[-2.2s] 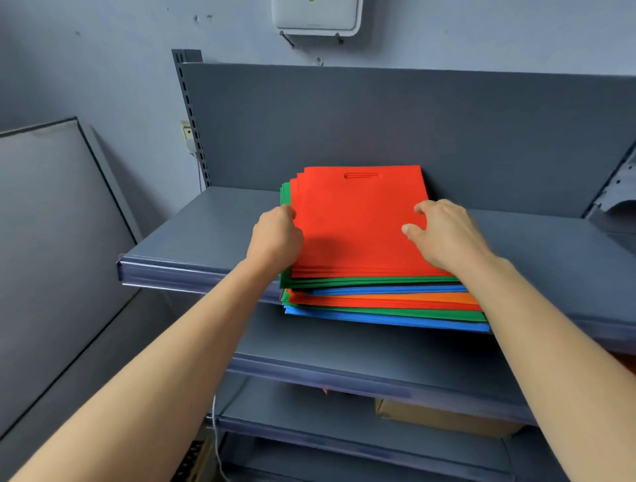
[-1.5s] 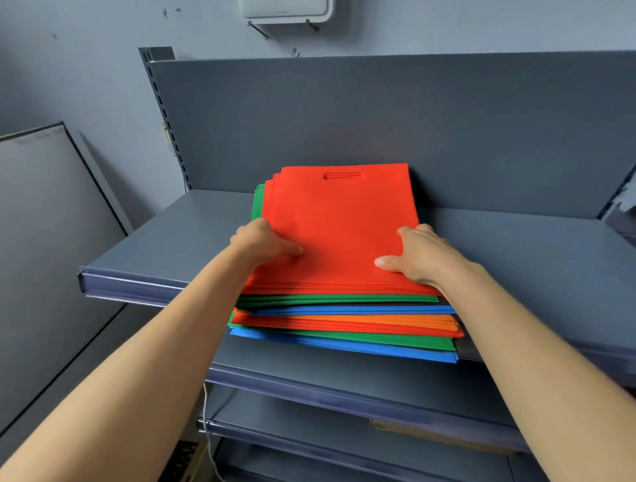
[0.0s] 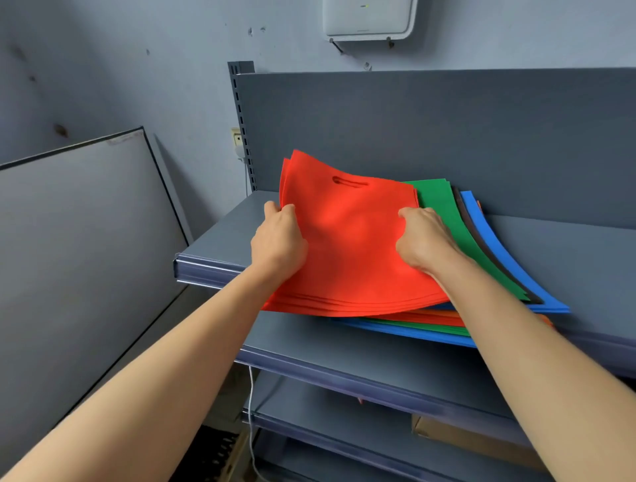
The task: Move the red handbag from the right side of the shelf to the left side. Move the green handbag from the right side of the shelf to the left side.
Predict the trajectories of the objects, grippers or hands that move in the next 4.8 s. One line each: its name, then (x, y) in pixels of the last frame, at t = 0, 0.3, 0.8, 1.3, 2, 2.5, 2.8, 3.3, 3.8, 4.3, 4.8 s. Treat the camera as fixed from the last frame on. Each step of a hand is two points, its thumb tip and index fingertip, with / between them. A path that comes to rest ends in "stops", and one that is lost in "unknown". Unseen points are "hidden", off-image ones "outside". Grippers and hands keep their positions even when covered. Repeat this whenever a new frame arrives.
red handbags: (348, 241) (286, 216) (91, 272) hidden hidden hidden hidden hidden hidden hidden hidden
green handbags: (442, 211) (442, 211) (442, 211) (442, 211) (442, 211) (442, 211) (442, 211) (442, 211) (442, 211) (394, 240) (404, 235)
left hand: (284, 232)/(287, 211) (203, 227)/(208, 182) outside unknown
right hand: (411, 237)/(404, 215) (363, 213)/(352, 181) (216, 231)/(182, 191) outside outside outside outside (388, 224)/(392, 197) (464, 254)/(480, 235) (425, 260)/(450, 231) (412, 251)/(435, 230)

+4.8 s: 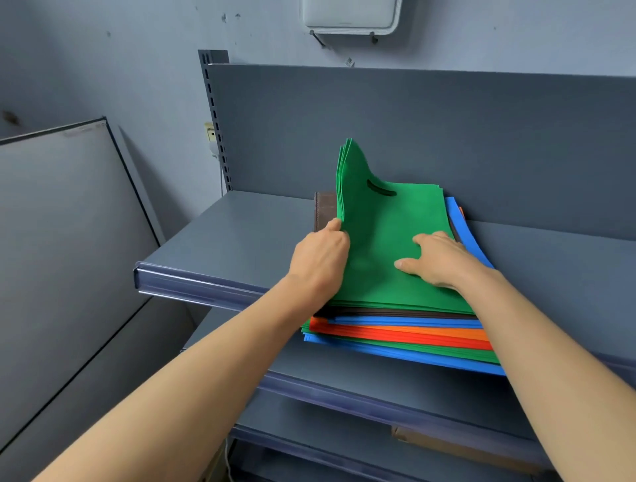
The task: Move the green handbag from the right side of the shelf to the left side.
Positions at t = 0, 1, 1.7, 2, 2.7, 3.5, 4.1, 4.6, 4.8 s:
green handbags: (386, 244) (344, 247) hidden hidden hidden hidden hidden hidden hidden
left hand: (315, 252)/(331, 249) (248, 266)/(257, 226) unknown
right hand: (394, 261)/(418, 238) (403, 241)/(387, 207) outside unknown

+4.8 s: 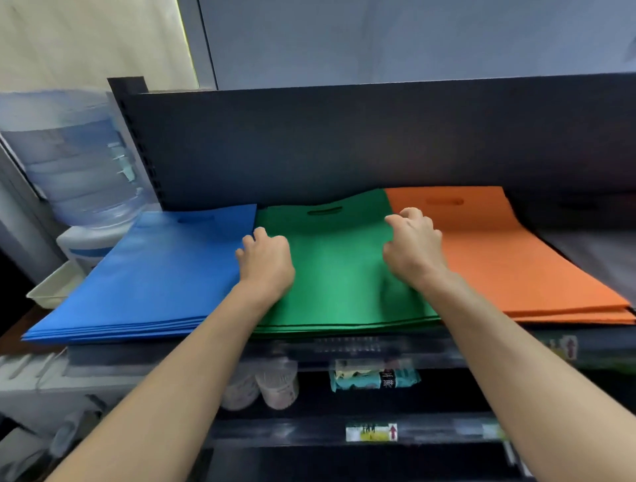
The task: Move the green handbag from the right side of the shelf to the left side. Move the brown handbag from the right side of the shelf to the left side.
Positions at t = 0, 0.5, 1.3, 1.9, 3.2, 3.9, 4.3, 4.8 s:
left hand: (267, 260)/(276, 260) (570, 193)/(584, 172) unknown
right hand: (398, 241)/(391, 223) (630, 203)/(630, 176) unknown

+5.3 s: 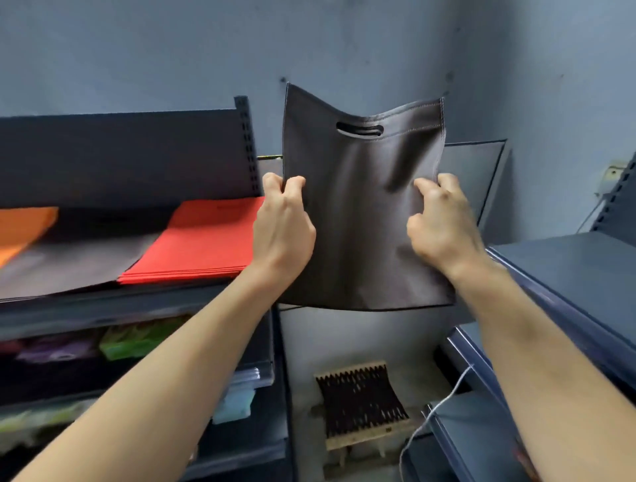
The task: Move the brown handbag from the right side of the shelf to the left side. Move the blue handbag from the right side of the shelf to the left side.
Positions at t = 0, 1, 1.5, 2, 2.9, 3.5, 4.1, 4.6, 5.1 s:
brown handbags: (363, 209) (61, 232) (65, 239) (78, 254) hidden hidden hidden hidden hidden
left hand: (288, 207)/(296, 171) outside outside/(8, 223) (49, 224)/(61, 215) (494, 269)/(538, 246) outside outside outside outside
right hand: (424, 213)/(416, 194) (110, 213)/(112, 199) (109, 222)/(114, 213) (111, 220)/(121, 209) (610, 349)/outside outside outside outside outside

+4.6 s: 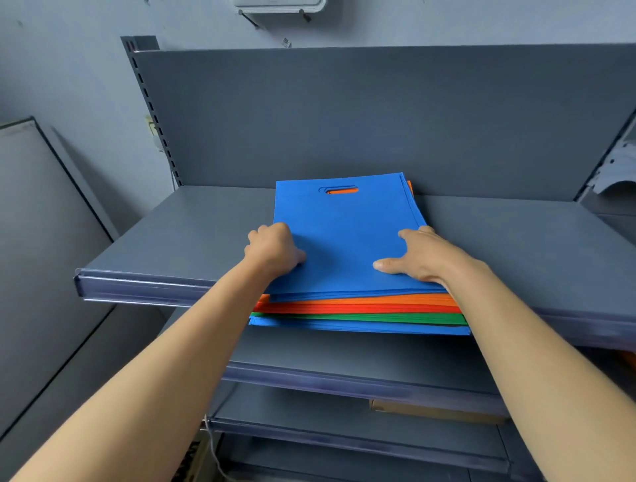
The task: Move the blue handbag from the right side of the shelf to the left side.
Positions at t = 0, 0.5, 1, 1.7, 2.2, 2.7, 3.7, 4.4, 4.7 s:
blue handbags: (346, 237) (353, 236) (361, 236) (353, 236) (351, 236) (356, 236) (344, 239) (294, 245) (260, 211)
left hand: (300, 254)/(284, 239) (291, 248)/(299, 252) (304, 244)/(311, 251) (291, 248)/(298, 256) (290, 252)/(291, 250) (295, 246)/(302, 252) (279, 236)/(289, 238) (221, 240)/(237, 225) (174, 226)/(182, 184)
right hand: (372, 264)/(402, 233) (372, 263)/(396, 232) (372, 262)/(395, 232) (373, 262)/(396, 230) (372, 262)/(395, 232) (373, 262)/(395, 233) (367, 252)/(389, 222) (360, 230)/(357, 210) (338, 192)/(323, 163)

